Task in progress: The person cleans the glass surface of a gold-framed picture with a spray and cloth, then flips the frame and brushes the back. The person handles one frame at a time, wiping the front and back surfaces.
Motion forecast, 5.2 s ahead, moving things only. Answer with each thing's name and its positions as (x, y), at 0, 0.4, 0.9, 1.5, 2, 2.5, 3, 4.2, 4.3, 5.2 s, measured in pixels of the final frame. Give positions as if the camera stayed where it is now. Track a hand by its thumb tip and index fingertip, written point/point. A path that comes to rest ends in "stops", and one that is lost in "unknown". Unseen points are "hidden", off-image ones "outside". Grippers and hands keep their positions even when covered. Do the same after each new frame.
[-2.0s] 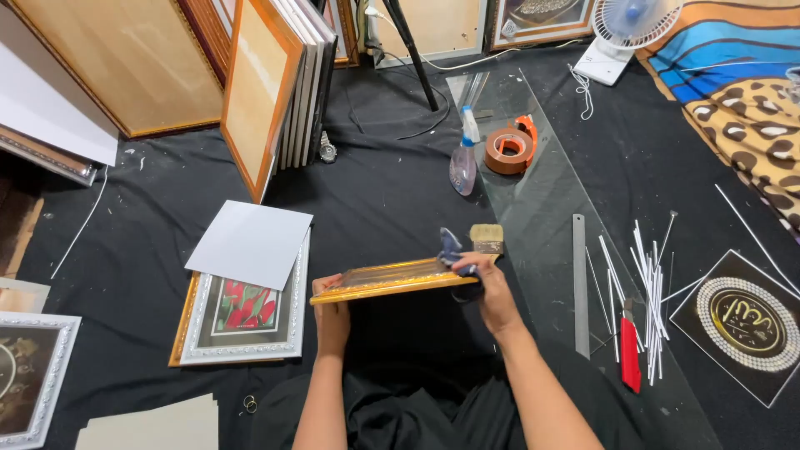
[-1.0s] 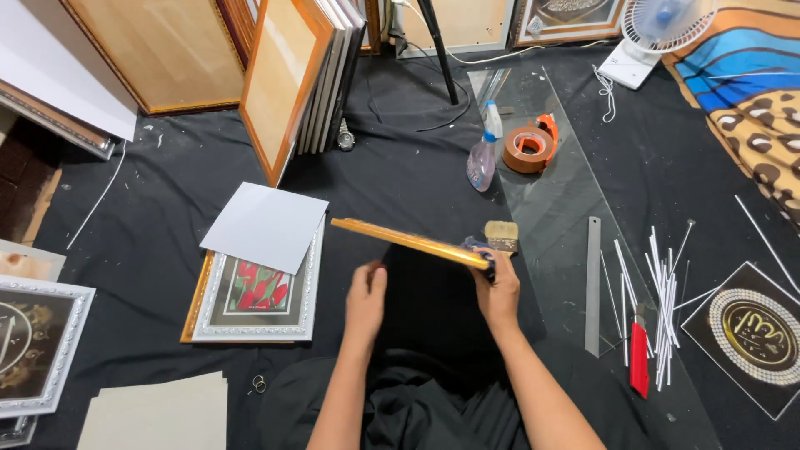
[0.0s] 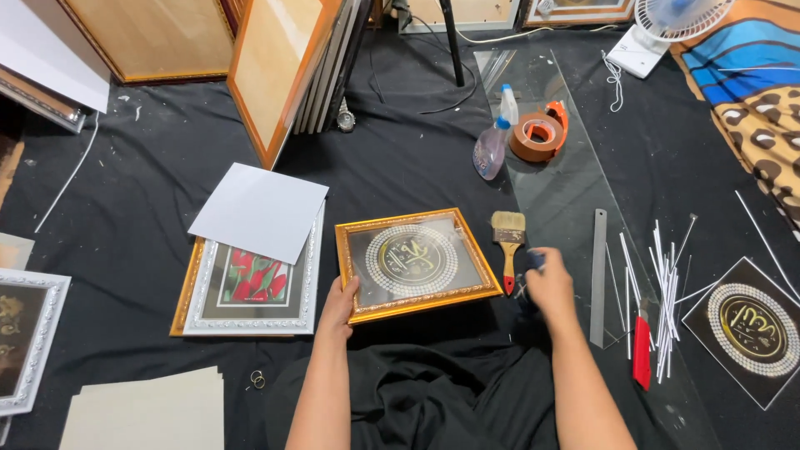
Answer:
dark blue cloth: (531, 269) (500, 263) (479, 275) (476, 272) (435, 293) (511, 245) (512, 255) stops
clear spray bottle with blue nozzle: (491, 143) (491, 143) (491, 143) (491, 143) (491, 143) (491, 143) (487, 140) (474, 327) (469, 327) (497, 162)
left hand: (358, 275)/(352, 273) (362, 276)/(353, 272) (359, 284)/(345, 283) (353, 282)/(336, 274) (359, 280)/(344, 272) stops
right hand: (533, 276)/(535, 251) (489, 272)/(508, 260) (473, 287)/(484, 275) (470, 283)/(486, 270) (407, 315)/(396, 301) (505, 223)/(510, 213) (489, 120)/(501, 118) (438, 267)/(454, 272) (427, 269)/(439, 271) (497, 144)/(531, 125)

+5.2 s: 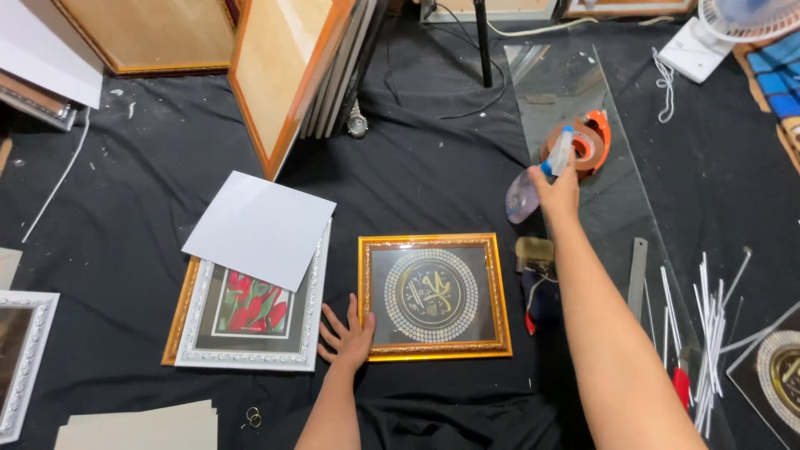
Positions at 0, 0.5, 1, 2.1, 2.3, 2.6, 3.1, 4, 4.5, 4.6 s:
dark blue cloth: (541, 296) (540, 265) (399, 311) (426, 335) (389, 330) (478, 334) (456, 303) (418, 292) (393, 302) (394, 275)
right hand: (532, 167)/(573, 145) (545, 278)/(545, 254) (380, 316)/(376, 298) (410, 337)/(405, 327) (388, 355)/(376, 343) (463, 332)/(460, 322) (454, 306)/(452, 293) (408, 308)/(412, 288) (382, 321)/(368, 309) (378, 288)/(368, 274)

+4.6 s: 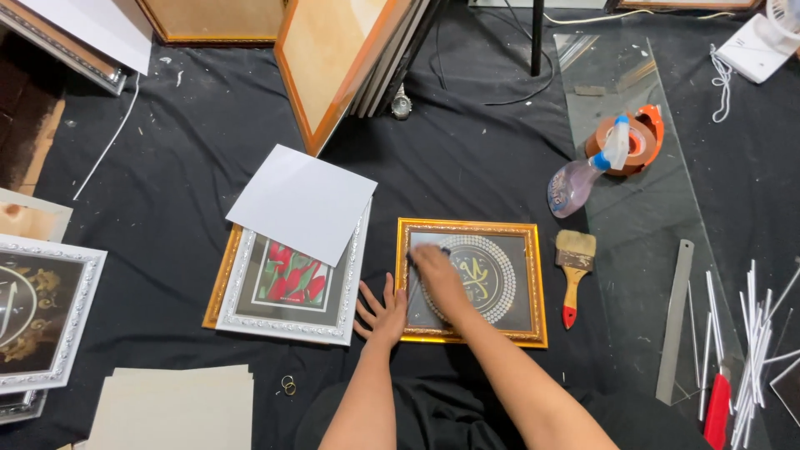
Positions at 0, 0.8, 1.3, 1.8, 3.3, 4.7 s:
dark blue cloth: (438, 254) (433, 262) (475, 243) (419, 232) (499, 238) (481, 293)
right hand: (418, 266)/(409, 252) (426, 271)/(414, 262) (476, 249)/(465, 241) (418, 256)/(413, 235) (493, 255)/(500, 234) (476, 308)/(475, 290)

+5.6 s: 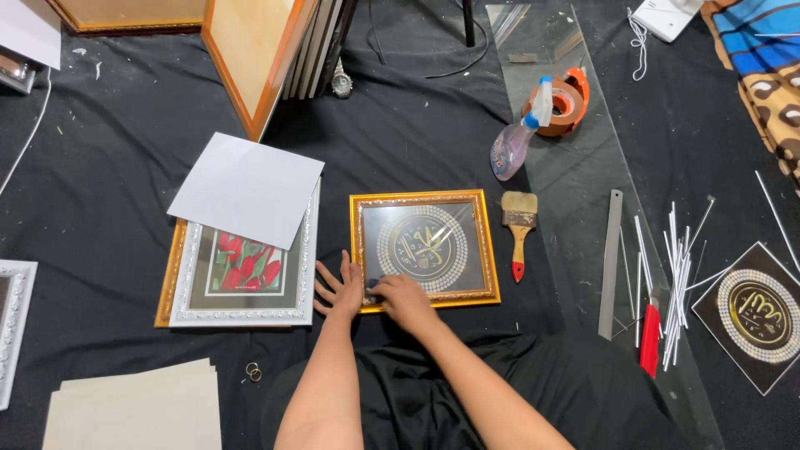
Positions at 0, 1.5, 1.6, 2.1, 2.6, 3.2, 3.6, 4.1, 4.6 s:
dark blue cloth: (374, 289) (465, 196) (443, 200) (430, 204) (426, 200) (403, 207) (410, 200) (405, 219) (463, 206)
right hand: (384, 302)/(373, 293) (469, 208)/(467, 196) (441, 209)/(440, 200) (438, 202)/(424, 197) (435, 203)/(421, 190) (374, 208)/(364, 195) (417, 205)/(403, 190) (381, 214)/(375, 203) (467, 219)/(462, 205)

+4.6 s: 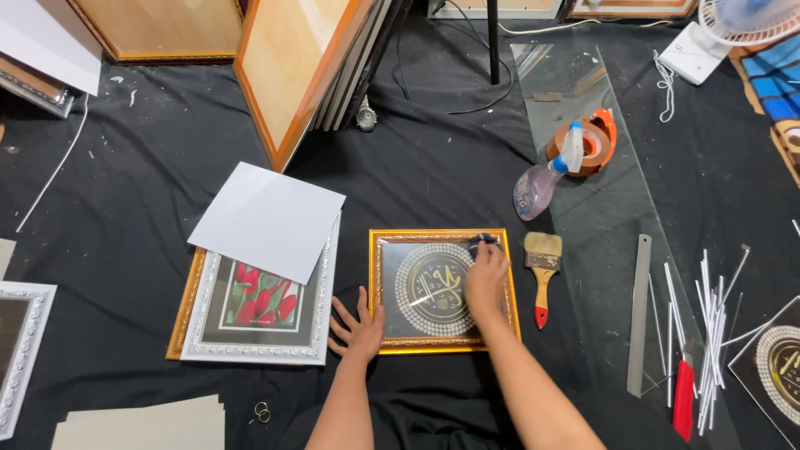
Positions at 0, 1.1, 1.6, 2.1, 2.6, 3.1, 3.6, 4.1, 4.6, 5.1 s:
dark blue cloth: (481, 245) (439, 297) (390, 318) (413, 321) (492, 321) (493, 272) (488, 284) (489, 268) (469, 257) (432, 259)
right hand: (485, 259)/(479, 244) (443, 311)/(430, 300) (392, 343)/(379, 328) (408, 342)/(400, 332) (500, 333)/(496, 325) (490, 282)/(497, 271) (482, 297)/(485, 284) (483, 283)/(491, 269) (447, 265)/(461, 246) (434, 270)/(427, 256)

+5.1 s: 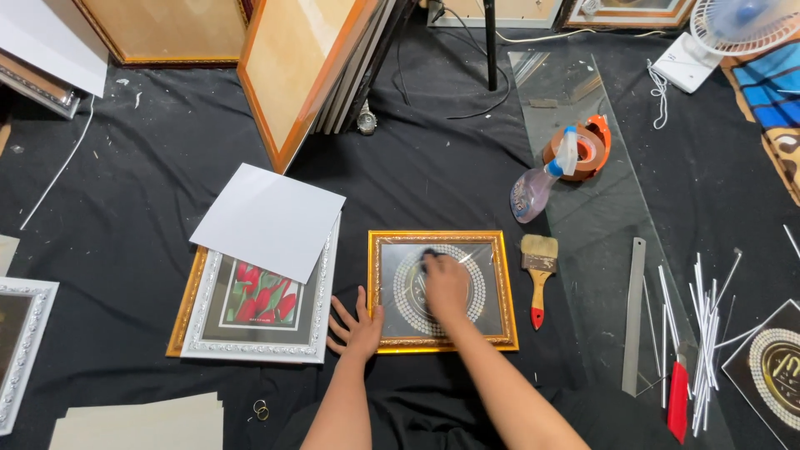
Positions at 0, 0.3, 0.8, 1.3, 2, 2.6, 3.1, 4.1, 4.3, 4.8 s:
dark blue cloth: (431, 259) (457, 271) (493, 294) (397, 321) (390, 322) (391, 321) (490, 310) (399, 245) (412, 242) (391, 246)
left hand: (377, 305)/(359, 289) (377, 303)/(360, 289) (374, 302)/(360, 289) (366, 303)/(349, 299) (393, 332)/(387, 315) (406, 325)/(405, 323) (502, 333)/(506, 317) (390, 252)/(388, 240) (426, 258)/(418, 241) (385, 261)/(380, 243)
right hand: (433, 270)/(426, 256) (453, 290)/(454, 270) (493, 316)/(496, 294) (411, 332)/(400, 299) (501, 307)/(510, 297) (507, 315)/(506, 313) (507, 319)/(509, 315) (496, 312)/(508, 296) stops

